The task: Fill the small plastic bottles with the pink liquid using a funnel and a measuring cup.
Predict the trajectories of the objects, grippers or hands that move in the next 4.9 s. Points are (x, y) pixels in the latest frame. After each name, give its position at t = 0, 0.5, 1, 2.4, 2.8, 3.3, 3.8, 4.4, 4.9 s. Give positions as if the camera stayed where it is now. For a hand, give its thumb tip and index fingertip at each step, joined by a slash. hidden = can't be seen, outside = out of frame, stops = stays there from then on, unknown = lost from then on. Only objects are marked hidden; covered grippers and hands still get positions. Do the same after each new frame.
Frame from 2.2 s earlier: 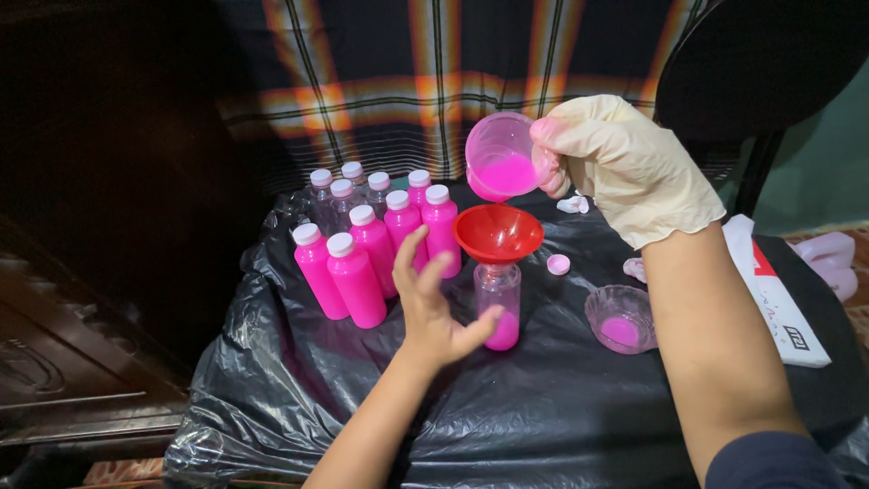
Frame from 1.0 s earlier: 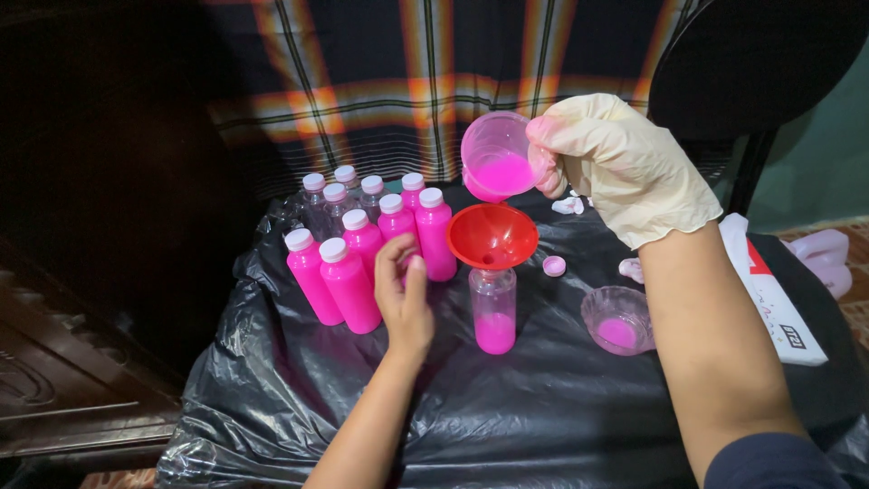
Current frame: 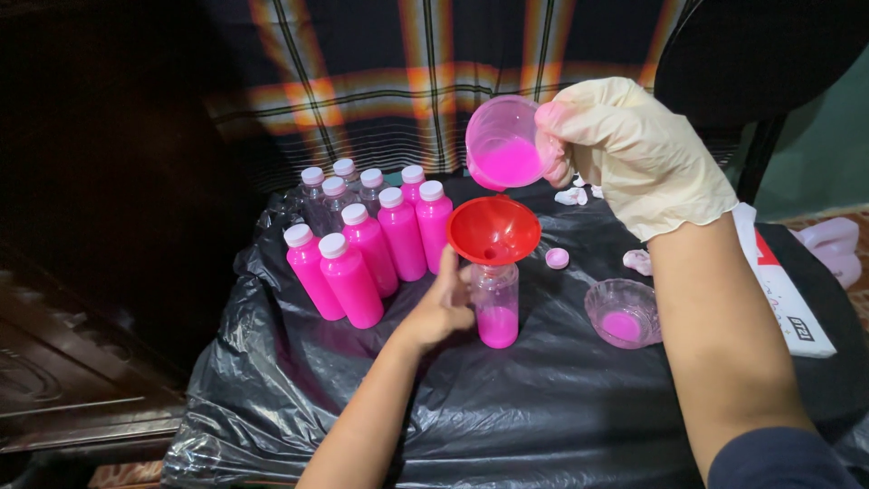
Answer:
clear plastic measuring cup: (505, 143) (494, 148) (492, 145) (492, 143) (490, 143) (488, 143) (485, 147) (486, 145) (474, 155)
left hand: (475, 324)/(470, 229) (516, 332)/(505, 269) (512, 324)/(498, 274) (511, 324)/(499, 275) (511, 324)/(500, 271) (511, 323)/(499, 273) stops
right hand: (541, 123)/(549, 154) (528, 130)/(535, 160) (529, 135)/(530, 157) (531, 133)/(527, 142) (521, 124)/(527, 153) (519, 128)/(524, 150) (516, 130)/(518, 149) (522, 132)/(522, 152) (503, 147)/(508, 156)

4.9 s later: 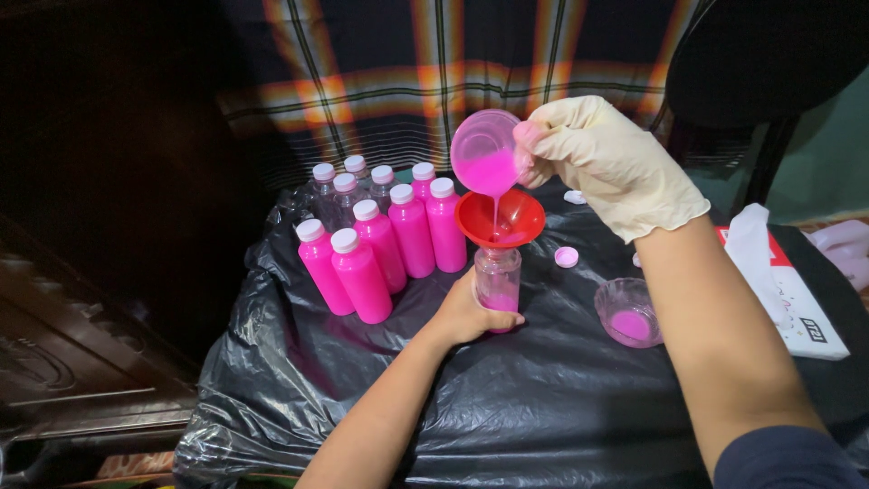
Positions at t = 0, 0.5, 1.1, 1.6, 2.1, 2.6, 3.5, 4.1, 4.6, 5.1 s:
right hand: (518, 145)/(522, 153) (528, 134)/(531, 151) (519, 130)/(524, 162) (526, 135)/(530, 152) (530, 129)/(536, 151) (526, 144)/(530, 149) (516, 144)/(521, 155) (518, 143)/(524, 156) (520, 147)/(525, 155) (517, 151)/(523, 157)

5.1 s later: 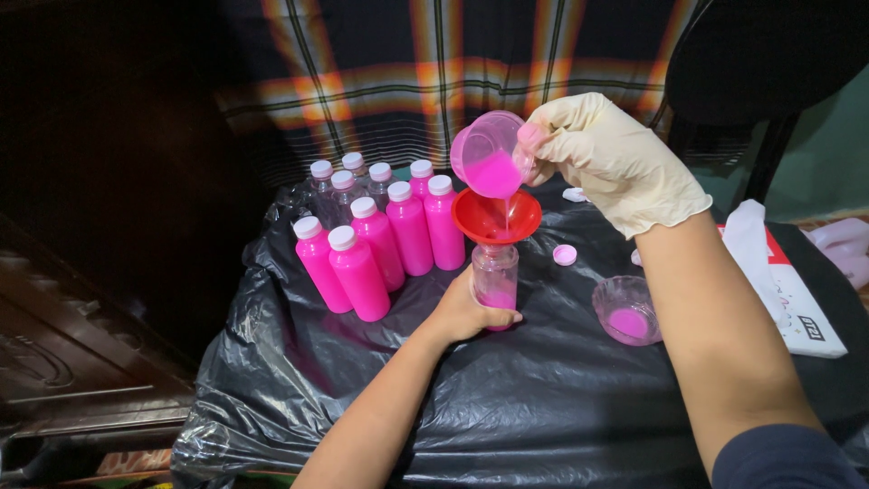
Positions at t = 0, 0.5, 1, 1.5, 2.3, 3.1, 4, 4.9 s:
right hand: (515, 148)/(521, 154) (522, 143)/(531, 153) (520, 150)/(520, 154) (518, 143)/(523, 164) (528, 148)/(531, 159) (519, 147)/(521, 157) (527, 143)/(528, 150) (530, 139)/(531, 147)

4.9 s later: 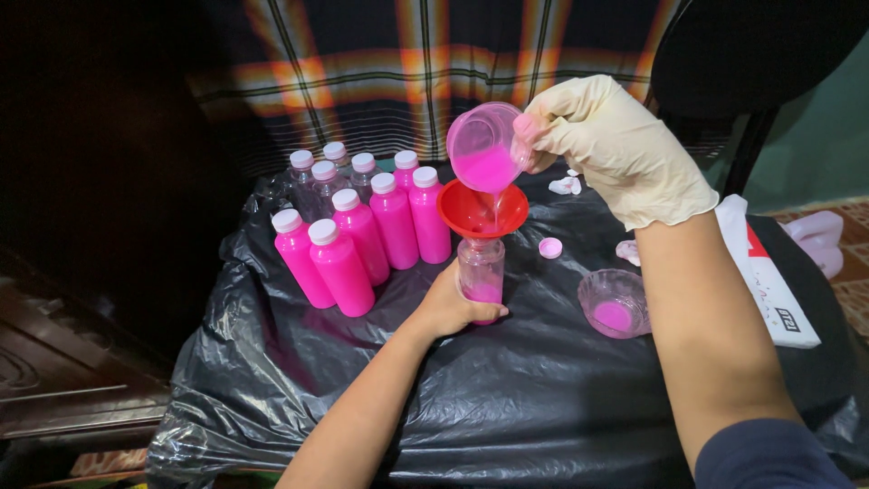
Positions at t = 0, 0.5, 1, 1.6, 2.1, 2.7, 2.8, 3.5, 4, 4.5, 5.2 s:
clear plastic measuring cup: (486, 147) (488, 145) (487, 147) (482, 153) (480, 157) (485, 158) (480, 158) (484, 162) stops
right hand: (518, 131)/(518, 139) (517, 132)/(516, 137) (514, 131)/(515, 142) (510, 141)/(509, 149) (505, 141)/(509, 158) (507, 133)/(513, 161) (506, 140)/(505, 154) (512, 145)/(508, 153) stops

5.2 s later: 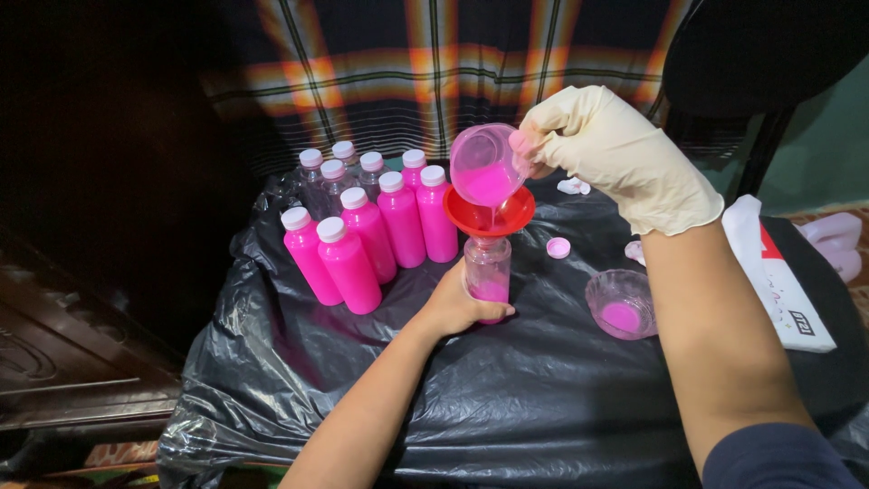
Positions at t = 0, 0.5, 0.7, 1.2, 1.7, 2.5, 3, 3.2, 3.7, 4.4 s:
clear plastic measuring cup: (487, 164) (488, 163) (488, 161) (489, 157) (488, 149) (487, 146) (485, 140) stops
right hand: (517, 148)/(515, 154) (514, 146)/(514, 154) (514, 143)/(511, 154) (514, 139)/(516, 155) (514, 126)/(522, 154) (528, 144)/(515, 136) (513, 127)/(514, 129) (523, 130)/(521, 126) (510, 128)/(519, 139) (514, 127)/(523, 135)

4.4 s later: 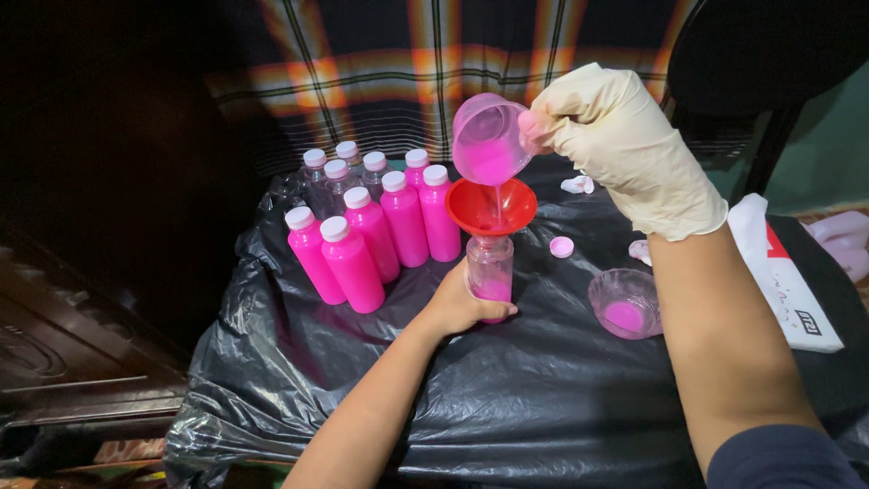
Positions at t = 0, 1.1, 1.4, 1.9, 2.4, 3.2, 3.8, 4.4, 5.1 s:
clear plastic measuring cup: (490, 139) (487, 131) (492, 127) (493, 122) (495, 108) (504, 70) (506, 80) (508, 87) (513, 73)
right hand: (517, 126)/(526, 134) (511, 118)/(535, 143) (516, 112)/(536, 140) (519, 109)/(544, 139) (525, 97)/(545, 123) (559, 90)/(560, 108) (556, 80)/(571, 105) (550, 93)/(572, 94) (563, 75)/(579, 94)

